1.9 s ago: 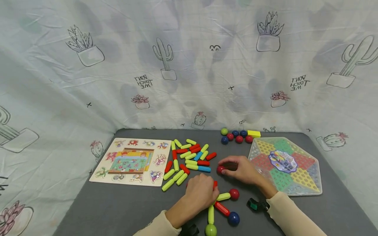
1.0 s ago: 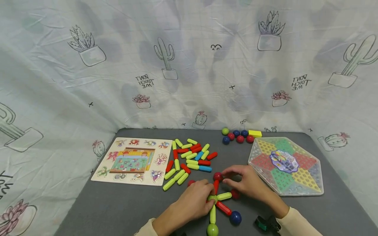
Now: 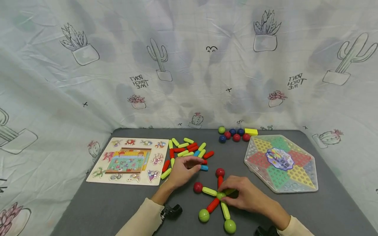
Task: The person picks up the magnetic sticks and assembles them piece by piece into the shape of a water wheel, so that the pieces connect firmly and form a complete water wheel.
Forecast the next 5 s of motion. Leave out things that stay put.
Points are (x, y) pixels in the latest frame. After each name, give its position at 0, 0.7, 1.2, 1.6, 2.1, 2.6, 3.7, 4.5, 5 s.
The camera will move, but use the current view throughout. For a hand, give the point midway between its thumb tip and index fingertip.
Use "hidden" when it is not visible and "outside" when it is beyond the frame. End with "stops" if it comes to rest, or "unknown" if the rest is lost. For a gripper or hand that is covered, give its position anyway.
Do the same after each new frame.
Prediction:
magnetic stick-and-ball wheel: (221, 196) (221, 196) (221, 195) (221, 195) (220, 196) (221, 195) (228, 191) (226, 195) (226, 196)
red magnetic ball: (220, 172) (220, 173) (220, 172) (220, 173) (220, 173) (218, 172) (200, 181) (202, 198) (202, 199)
blue magnetic stick: (203, 168) (196, 161) (197, 160) (197, 165) (205, 174) (204, 181) (209, 196) (211, 209) (211, 210)
left hand: (201, 166) (198, 161) (199, 160) (200, 165) (207, 176) (206, 179) (205, 183) (190, 170) (194, 175)
right hand: (218, 198) (218, 198) (218, 198) (218, 198) (218, 198) (218, 186) (224, 195) (223, 200) (223, 200)

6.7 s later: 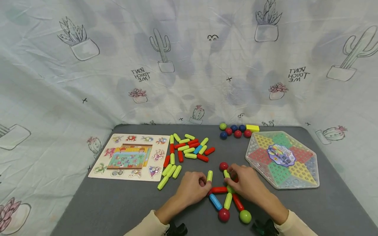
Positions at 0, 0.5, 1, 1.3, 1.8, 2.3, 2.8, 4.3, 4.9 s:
red magnetic ball: (208, 191) (209, 196) (210, 202) (220, 207) (218, 210) (218, 209) (220, 209) (245, 210) (247, 209)
blue magnetic stick: (216, 202) (218, 205) (223, 209) (233, 209) (233, 210) (232, 210) (234, 209) (248, 202) hidden
lime-green magnetic stick: (210, 177) (212, 181) (210, 187) (214, 194) (212, 196) (212, 196) (213, 196) (232, 207) (234, 206)
red magnetic stick: (203, 158) (203, 158) (203, 158) (203, 158) (202, 161) (208, 166) (210, 172) (212, 191) (214, 192)
left hand: (208, 186) (208, 189) (210, 179) (205, 177) (202, 161) (208, 168) (211, 173) (206, 178) (210, 152)
right hand: (225, 179) (221, 182) (225, 190) (227, 188) (225, 189) (225, 189) (224, 184) stops

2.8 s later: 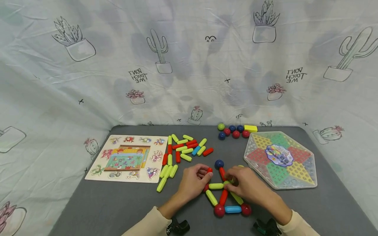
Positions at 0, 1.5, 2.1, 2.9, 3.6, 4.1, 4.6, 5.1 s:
red magnetic ball: (219, 210) (244, 211) (245, 209) (246, 209) (247, 208) (247, 207) (237, 166) (237, 166)
blue magnetic stick: (233, 210) (247, 203) hidden hidden (248, 198) hidden hidden hidden
lime-green magnetic stick: (211, 197) (231, 208) (232, 207) (234, 207) (234, 207) (234, 208) (236, 195) (236, 196)
red magnetic stick: (209, 172) (211, 192) (212, 193) (213, 195) (213, 195) (212, 199) (231, 207) (232, 208)
red magnetic stick: (208, 151) (208, 151) (208, 152) (209, 170) (210, 173) (207, 175) (211, 193) (211, 194)
left hand: (210, 174) (205, 178) (209, 153) (208, 170) (210, 172) (209, 171) (205, 181) (203, 154)
right hand: (223, 185) (225, 187) (226, 186) (225, 185) (220, 173) (220, 183) (225, 185) (225, 186)

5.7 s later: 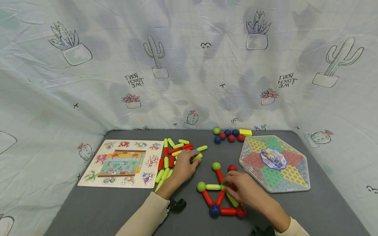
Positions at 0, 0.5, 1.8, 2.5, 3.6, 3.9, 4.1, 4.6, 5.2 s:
magnetic stick-and-ball wheel: (224, 187) (224, 187) (223, 191) (225, 191) (223, 189) (220, 189) (218, 189) stops
blue magnetic stick: hidden hidden hidden (227, 171) (225, 170) (222, 171) (221, 171) stops
red magnetic stick: (228, 212) (228, 212) (232, 214) (241, 210) (238, 209) (236, 210) stops
red magnetic stick: (207, 198) (208, 199) (210, 205) (220, 212) (218, 211) (216, 212) stops
lime-green magnetic stick: (198, 157) (202, 174) (205, 181) (205, 192) (203, 192) (200, 193) (198, 194) (198, 196) (197, 199)
lime-green magnetic stick: (159, 187) (159, 187) (159, 187) (159, 187) (166, 187) (181, 173) (194, 168) (201, 172) (200, 178)
left hand: (200, 159) (202, 175) (206, 176) (201, 182) (167, 190) (182, 176) (193, 169) (202, 174) (201, 178)
right hand: (221, 190) (220, 189) (216, 187) (219, 192) (217, 192) (215, 192) (213, 193) stops

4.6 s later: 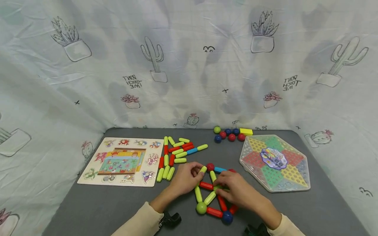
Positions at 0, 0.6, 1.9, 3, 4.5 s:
left hand: (203, 173) (201, 177) (204, 180) (208, 187) (177, 175)
right hand: (212, 192) (212, 192) (211, 191) (211, 191) (224, 173)

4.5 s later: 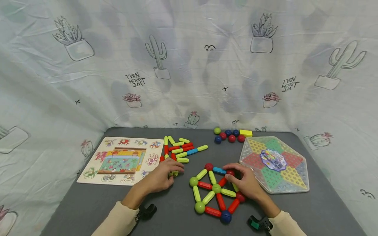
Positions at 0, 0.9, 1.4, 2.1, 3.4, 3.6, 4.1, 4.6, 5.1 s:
lime-green magnetic stick: (174, 173) (195, 168) (219, 184) (220, 186) stops
red magnetic ball: (241, 138) (241, 138) (241, 138) (241, 138) (221, 180) stops
left hand: (177, 175) (196, 170) (220, 187) (221, 189) (220, 190) (220, 190) (194, 180) (160, 173) (167, 174)
right hand: (223, 173) (223, 174) (223, 174) (242, 138) (222, 179) (222, 180) (229, 171) stops

